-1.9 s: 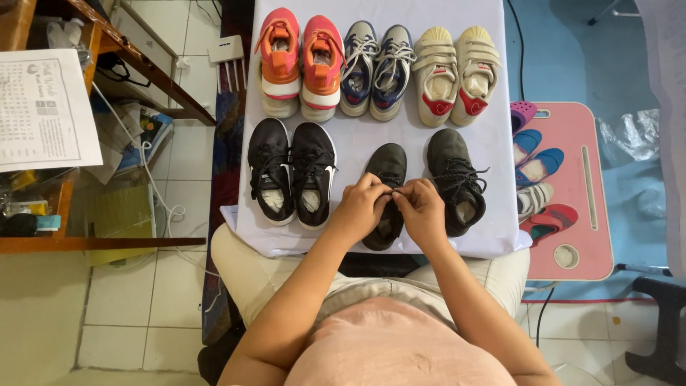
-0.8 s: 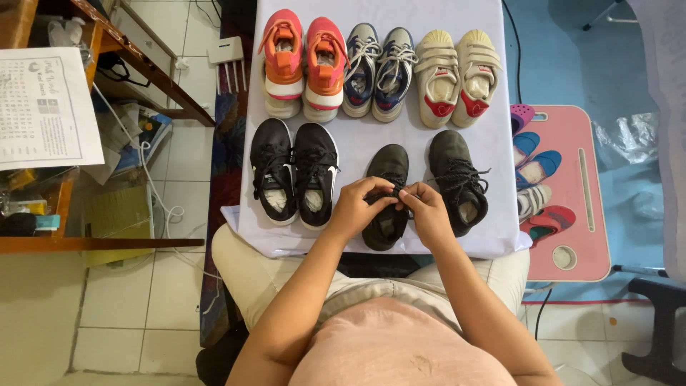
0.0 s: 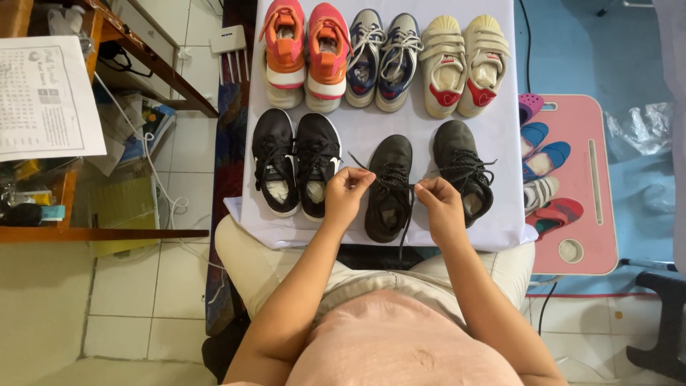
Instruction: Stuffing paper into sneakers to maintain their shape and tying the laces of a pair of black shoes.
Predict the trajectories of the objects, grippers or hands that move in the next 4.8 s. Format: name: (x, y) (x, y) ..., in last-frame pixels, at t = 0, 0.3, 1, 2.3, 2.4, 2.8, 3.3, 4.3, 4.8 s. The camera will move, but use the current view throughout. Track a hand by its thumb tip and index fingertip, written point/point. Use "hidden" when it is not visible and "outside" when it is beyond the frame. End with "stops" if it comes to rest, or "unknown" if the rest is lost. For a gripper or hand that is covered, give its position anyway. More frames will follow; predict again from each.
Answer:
left hand: (377, 176)/(371, 178) (367, 179)/(361, 185) (371, 202)/(369, 200) (356, 197)/(354, 204) (355, 196)/(351, 203) (357, 192)/(355, 195) (361, 190)/(363, 188) (389, 213)/(379, 175) (388, 207)/(378, 172)
right hand: (417, 189)/(418, 192) (425, 196)/(423, 199) (421, 194)/(420, 182) (432, 197)/(429, 195) (432, 196)/(429, 195) (431, 195)/(428, 192) (434, 197)/(430, 181) (476, 199)/(487, 174) (479, 197)/(487, 171)

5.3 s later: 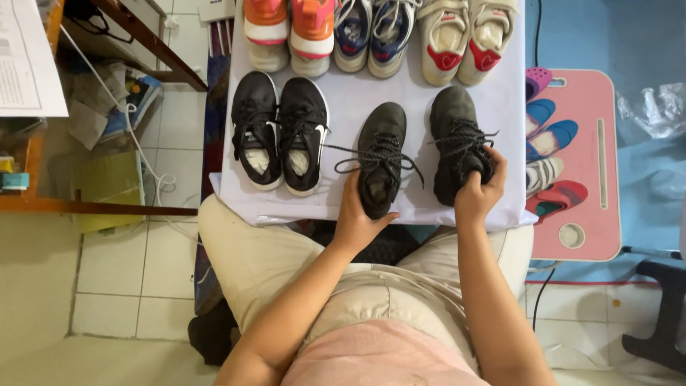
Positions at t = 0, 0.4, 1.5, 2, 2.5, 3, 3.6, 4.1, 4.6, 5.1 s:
dark gray lace-up shoe: (381, 159) (380, 161) (355, 154) (367, 138) stops
dark gray lace-up shoe: (459, 145) (458, 150) (422, 178) (435, 172) stops
left hand: (399, 214)/(361, 169) (392, 209)/(357, 166) (372, 195)/(336, 162) (368, 201)/(342, 179) (409, 293)/(408, 285) (413, 260)/(406, 259) (400, 258)/(402, 246) (407, 242)/(411, 237) (417, 248)/(400, 248) (408, 254)/(397, 242)
right hand: (476, 176)/(486, 148) (473, 181)/(484, 152) (430, 205)/(447, 179) (478, 183)/(486, 176) (473, 185)/(474, 183) (473, 184)/(473, 182) (463, 190)/(481, 171) (464, 199)/(480, 181) (467, 198)/(484, 180) (471, 196)/(489, 181)

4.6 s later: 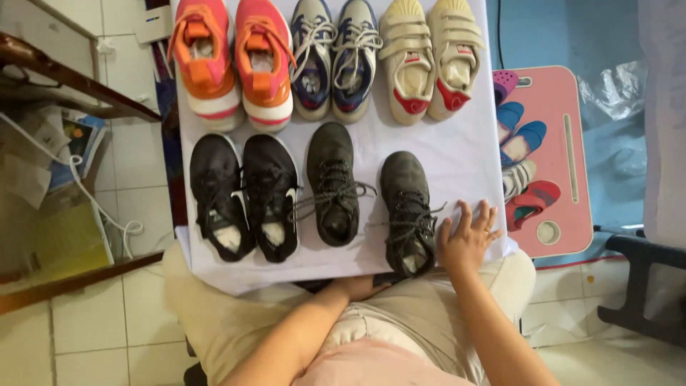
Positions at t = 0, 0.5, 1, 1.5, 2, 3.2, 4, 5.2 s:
pair of black Nike sneakers: (244, 197) (244, 197) (244, 197) (244, 197) (244, 197) (246, 189) (234, 219) (355, 40)
left hand: (399, 279)/(382, 276) (390, 282)/(379, 266) (399, 286)/(387, 267) (399, 284)/(392, 274) (301, 218)/(288, 209) (259, 213)/(229, 189) (226, 235)/(216, 213) (367, 31)/(367, 3)

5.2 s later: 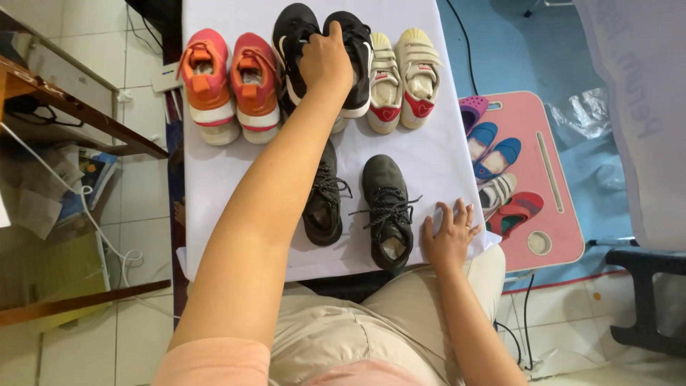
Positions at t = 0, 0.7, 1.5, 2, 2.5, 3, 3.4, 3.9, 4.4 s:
dark gray lace-up shoe: (324, 195) (324, 195) (324, 195) (303, 193) (307, 187) (243, 207) (210, 217) stops
dark gray lace-up shoe: (388, 212) (388, 212) (388, 212) (379, 212) (385, 206) (381, 205) (363, 203) (352, 202) (351, 202)
pair of black Nike sneakers: (323, 60) (328, 65) (302, 65) stops
left hand: (334, 54)/(331, 31) (359, 74)/(338, 50) (309, 202)/(287, 174) (330, 224)/(306, 174) (303, 211)/(305, 173) (226, 228)/(233, 194) (235, 232)/(214, 173) (337, 214)/(332, 221) (238, 158)/(252, 161)
right hand: (427, 219)/(439, 206) (428, 219)/(438, 205) (432, 218)/(434, 207) (391, 246)/(407, 202) (396, 240)/(410, 202) (394, 242)/(414, 200) (378, 240)/(397, 198) (371, 249)/(390, 205) (377, 240)/(389, 200)

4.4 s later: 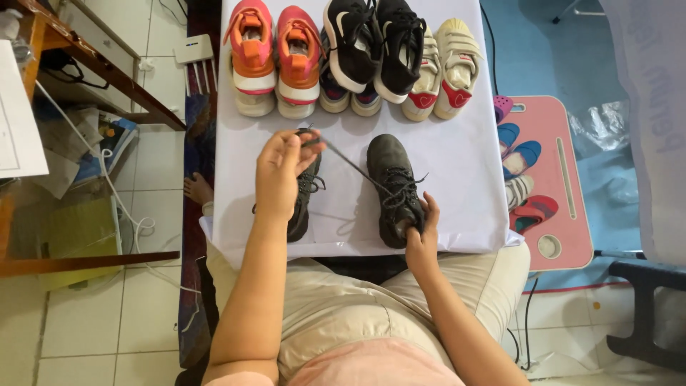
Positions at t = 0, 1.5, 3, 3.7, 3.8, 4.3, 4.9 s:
dark gray lace-up shoe: (394, 190) (388, 193) (383, 194) stops
left hand: (294, 136)/(305, 140) (381, 204)/(382, 195) (378, 205)/(378, 205) (374, 209)/(379, 206) (377, 208)/(380, 205) (382, 207)/(379, 210) (373, 200)/(370, 204)
right hand: (409, 231)/(424, 193) (447, 175)/(448, 174) (400, 205)/(400, 205) (401, 206)/(398, 204) (397, 206)/(395, 200) (394, 208)/(395, 206) (401, 206)/(399, 205)

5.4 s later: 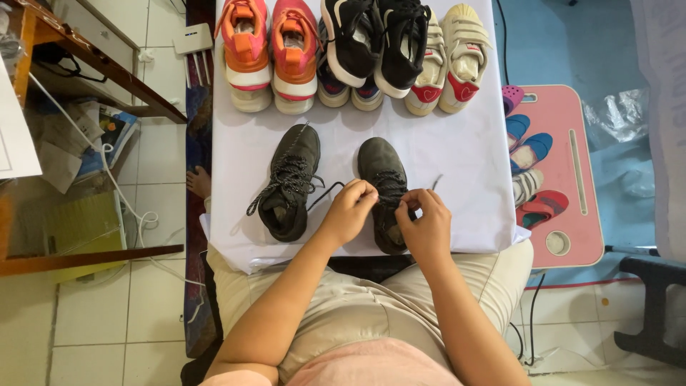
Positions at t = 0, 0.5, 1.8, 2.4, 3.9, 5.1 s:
left hand: (377, 196)/(376, 202) (316, 155)/(320, 160) (354, 178)/(340, 176) (372, 206)/(371, 204) (364, 207)/(367, 203) (354, 211)/(354, 210)
right hand: (404, 205)/(403, 204) (406, 204)/(407, 204) (450, 181)/(459, 174) (410, 201)/(410, 199) (408, 204)/(406, 197) (426, 201)/(426, 202)

